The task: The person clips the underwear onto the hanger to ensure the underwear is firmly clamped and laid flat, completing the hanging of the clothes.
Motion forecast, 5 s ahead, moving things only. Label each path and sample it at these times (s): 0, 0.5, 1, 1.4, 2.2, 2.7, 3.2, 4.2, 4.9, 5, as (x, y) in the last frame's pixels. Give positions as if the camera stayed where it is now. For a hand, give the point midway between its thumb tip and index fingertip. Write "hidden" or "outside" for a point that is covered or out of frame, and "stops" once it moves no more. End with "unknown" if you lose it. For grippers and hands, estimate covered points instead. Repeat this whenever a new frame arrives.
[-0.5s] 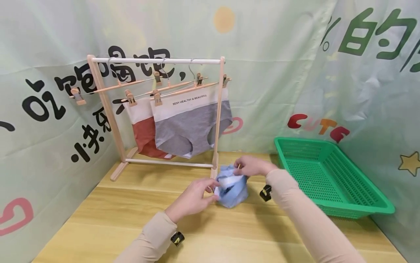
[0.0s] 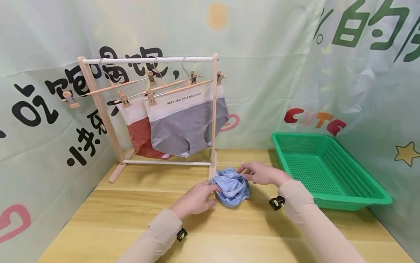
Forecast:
light blue boxer briefs: (231, 187) (232, 188) (231, 190) (227, 193) (218, 172) (218, 172) (223, 159) (243, 162) (235, 184) (233, 188)
left hand: (221, 199) (220, 198) (203, 195) (200, 197) (176, 175) (175, 168) (175, 149) (201, 169) (206, 198) (203, 201)
right hand: (244, 177) (241, 184) (259, 190) (233, 182) (263, 156) (261, 158) (268, 138) (287, 113) (237, 132) (234, 144)

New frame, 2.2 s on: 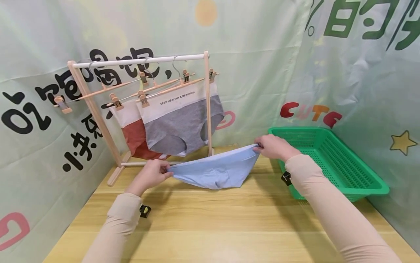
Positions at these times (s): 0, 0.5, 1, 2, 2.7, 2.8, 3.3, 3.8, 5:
light blue boxer briefs: (215, 170) (216, 170) (219, 157) (239, 159) (232, 181) (231, 185) (229, 186) (234, 183) (243, 188)
left hand: (173, 176) (172, 168) (171, 150) (196, 168) (203, 197) (201, 200) (246, 233) (263, 230) (229, 215)
right hand: (259, 152) (258, 154) (264, 134) (281, 107) (232, 129) (231, 141) (247, 174) (247, 171) (255, 201)

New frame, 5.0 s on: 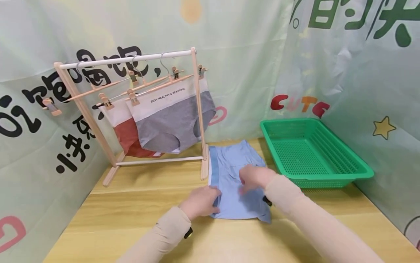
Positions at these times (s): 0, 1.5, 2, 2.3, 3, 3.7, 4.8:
light blue boxer briefs: (236, 180) (246, 183) (245, 181) (243, 184) (244, 184) (246, 183) (243, 185)
left hand: (223, 207) (243, 161) (239, 172) (232, 195) (231, 198) (230, 194) (80, 95)
right hand: (247, 192) (258, 197) (253, 181) (239, 159) (245, 157) (246, 157) (212, 138)

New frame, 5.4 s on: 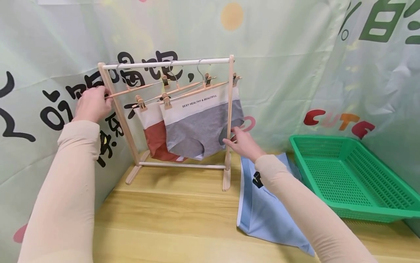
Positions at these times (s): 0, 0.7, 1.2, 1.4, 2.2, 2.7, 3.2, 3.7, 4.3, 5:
wooden clip hanger: (129, 91) (133, 91) (135, 89) (130, 84) (119, 97) (122, 95) (161, 100) (209, 141) (233, 177) (233, 181)
left hand: (111, 95) (118, 101) (122, 101) (116, 97) (99, 112) (102, 110) (139, 117) (194, 160) (227, 191) (232, 197)
right hand: (231, 135) (232, 135) (232, 135) (232, 135) (233, 137) (234, 141) (246, 158) (257, 173) (253, 192) (249, 206)

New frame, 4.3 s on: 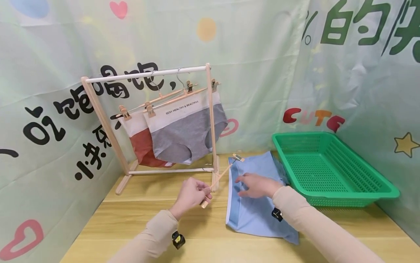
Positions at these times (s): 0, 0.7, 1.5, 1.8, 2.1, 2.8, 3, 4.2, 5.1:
wooden clip hanger: (220, 178) (221, 182) (221, 187) stops
left hand: (214, 191) (220, 197) (221, 201) (229, 211) (233, 223) (234, 228) (232, 228) (216, 215) (214, 213)
right hand: (240, 190) (236, 204) (236, 210) (236, 209) (236, 209) (236, 208) (235, 207) (232, 210) (234, 233)

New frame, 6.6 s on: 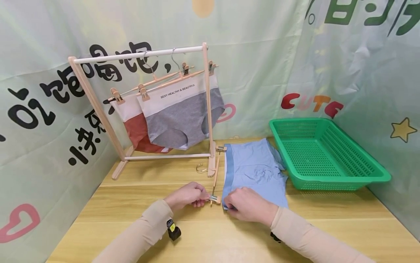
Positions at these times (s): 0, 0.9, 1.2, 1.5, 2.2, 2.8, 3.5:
light blue boxer briefs: (254, 177) (254, 177) (254, 177) (254, 177) (254, 182) (251, 184) (249, 187)
left hand: (211, 201) (216, 201) (217, 202) (219, 204) (215, 189) (222, 150) (223, 149)
right hand: (235, 213) (235, 213) (235, 213) (234, 214) (237, 182) (236, 147) (231, 147)

